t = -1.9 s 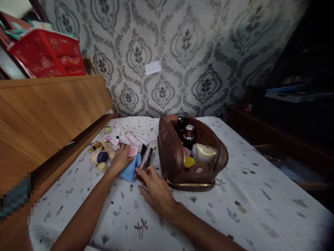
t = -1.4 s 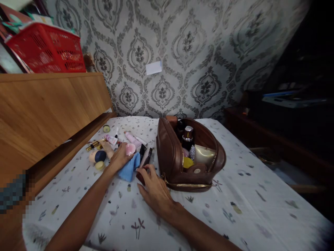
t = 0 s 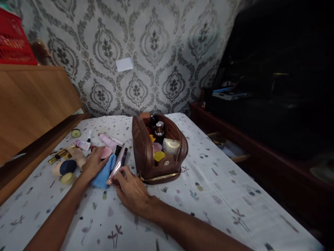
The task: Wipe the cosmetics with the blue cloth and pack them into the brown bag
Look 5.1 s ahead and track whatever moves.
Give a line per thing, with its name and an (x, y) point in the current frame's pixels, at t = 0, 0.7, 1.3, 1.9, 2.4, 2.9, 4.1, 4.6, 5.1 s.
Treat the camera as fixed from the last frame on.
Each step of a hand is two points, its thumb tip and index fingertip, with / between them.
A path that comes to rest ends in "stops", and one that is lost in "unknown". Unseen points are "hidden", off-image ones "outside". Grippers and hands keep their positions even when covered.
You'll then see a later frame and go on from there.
blue cloth: (104, 174) (104, 177) (108, 179) (106, 168) (94, 166) (90, 166) (96, 172) (97, 173) (93, 183)
shiny rose-gold tube: (117, 165) (116, 165) (120, 162) (117, 166) (115, 170) (115, 167) (120, 171) (121, 168) (119, 176)
left hand: (109, 155)/(105, 147) (116, 159)/(115, 155) (120, 158)/(117, 162) (108, 147)/(108, 154) (101, 144)/(100, 151) (97, 142)/(102, 144) (103, 146)/(107, 150) (104, 146)/(110, 150) (101, 154)/(106, 161)
right hand: (118, 185)/(112, 180) (118, 184)/(114, 178) (119, 182)/(115, 178) (125, 173)/(118, 174) (118, 174)/(119, 163) (116, 170)/(112, 170) (120, 165)/(112, 172) (125, 160)/(113, 171) (111, 185)/(119, 160)

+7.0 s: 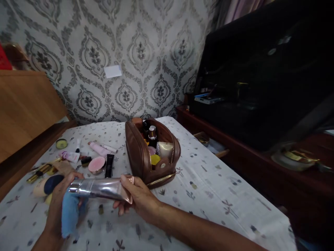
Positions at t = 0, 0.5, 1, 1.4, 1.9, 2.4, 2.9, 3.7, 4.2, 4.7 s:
blue cloth: hidden (63, 211) (84, 215) (109, 206) (97, 201) (85, 231) (101, 206) (141, 180) (148, 167) (144, 174)
shiny rose-gold tube: (102, 189) (96, 192) (99, 184) (103, 173) (101, 178) (104, 208) (116, 197) (144, 158) (178, 143) (168, 130)
right hand: (123, 171)/(117, 190) (111, 193)/(102, 191) (108, 193)/(112, 204) (105, 196)/(112, 207) (116, 208)/(122, 215) (105, 205)/(105, 185) (108, 194)/(120, 180) (156, 192)/(155, 179) (203, 150)/(193, 154) (177, 125)/(174, 132)

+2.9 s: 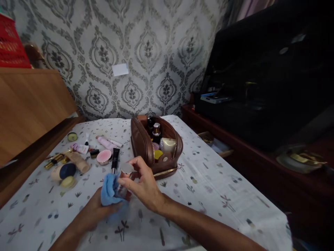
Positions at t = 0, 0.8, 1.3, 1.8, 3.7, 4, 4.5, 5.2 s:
blue cloth: (110, 190) (146, 170) (152, 160) (148, 165) (150, 167) (150, 167) (150, 166) (100, 139)
shiny rose-gold tube: (123, 183) (149, 151) (181, 138) (172, 126) hidden hidden hidden hidden
left hand: (122, 202)/(122, 187) (144, 156)/(144, 164) (151, 158)/(161, 148) (147, 156)/(155, 146) (144, 159)/(155, 147) (143, 160)/(155, 148) (144, 160)/(156, 146) (101, 144)/(97, 142)
right hand: (117, 178)/(127, 168) (158, 179)/(158, 169) (203, 145)/(194, 149) (181, 122)/(178, 128) (143, 119)/(144, 122) (144, 115)/(144, 119) (146, 114)/(143, 116) (111, 178)/(109, 180)

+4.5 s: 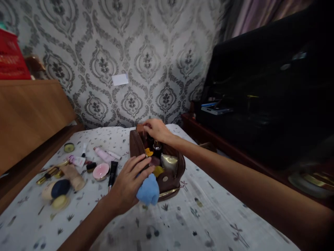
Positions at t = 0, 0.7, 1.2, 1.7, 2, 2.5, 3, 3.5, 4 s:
blue cloth: (149, 190) (97, 151) (101, 151) (103, 153) (103, 145) (109, 181) (110, 178) (111, 181) (110, 176)
pale pink tube: (103, 155) (103, 155) (109, 158) (109, 158) (110, 158) (112, 162) (114, 168) (111, 171) (116, 193)
slim black tube: (113, 174) (113, 174) (112, 170) (102, 174) (102, 176) (103, 172) stops
left hand: (142, 181)/(156, 166) (98, 157)/(94, 154) (95, 158)/(100, 146) (94, 158)/(102, 152) (99, 152)/(102, 150) (103, 184)/(111, 177) (108, 180)/(109, 174) (111, 182)/(114, 179) (110, 177)/(111, 176)
right hand: (146, 127)/(142, 129) (106, 204)/(103, 205) (105, 194)/(104, 182) (101, 197)/(96, 187) (103, 188)/(103, 177) (122, 172)/(117, 169) (107, 197)/(111, 181) (116, 198)/(113, 192) (125, 214)/(120, 205)

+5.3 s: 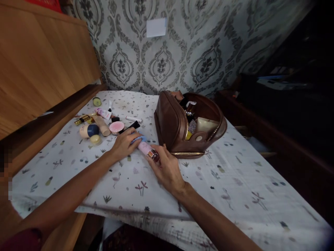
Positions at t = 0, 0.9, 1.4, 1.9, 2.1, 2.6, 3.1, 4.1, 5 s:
blue cloth: (139, 139) (137, 131) (137, 129) (135, 142) (130, 140) (129, 143) (128, 137) (125, 138) (135, 135)
pale pink tube: (147, 149) (144, 145) (145, 142) (147, 132) (141, 131) (146, 145) (157, 141) (154, 145) (173, 143)
left hand: (141, 139)/(144, 138) (133, 136)/(139, 130) (135, 135)/(139, 125) (146, 144)/(145, 152) (141, 139)/(141, 143) (135, 141)/(140, 141) (131, 129)/(138, 130) (133, 131)/(137, 135) (143, 127)/(143, 126)
right hand: (149, 155)/(149, 148) (151, 148)/(150, 151) (154, 149)/(150, 148) (142, 150)/(147, 136) (139, 147)/(141, 136) (144, 144)/(148, 140) (155, 142)/(162, 135) (150, 148)/(152, 140) (184, 150)/(176, 140)

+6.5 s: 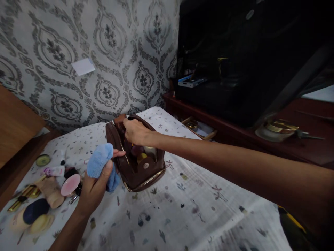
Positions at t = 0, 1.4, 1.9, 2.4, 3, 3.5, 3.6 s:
blue cloth: (102, 164) (104, 166) (101, 169) (97, 180) (94, 189) stops
slim black tube: (78, 190) (78, 190) (78, 190) (78, 190) (87, 216) (104, 201) (104, 201)
left hand: (111, 160)/(116, 151) (112, 165)/(119, 154) (106, 166)/(114, 159) unknown

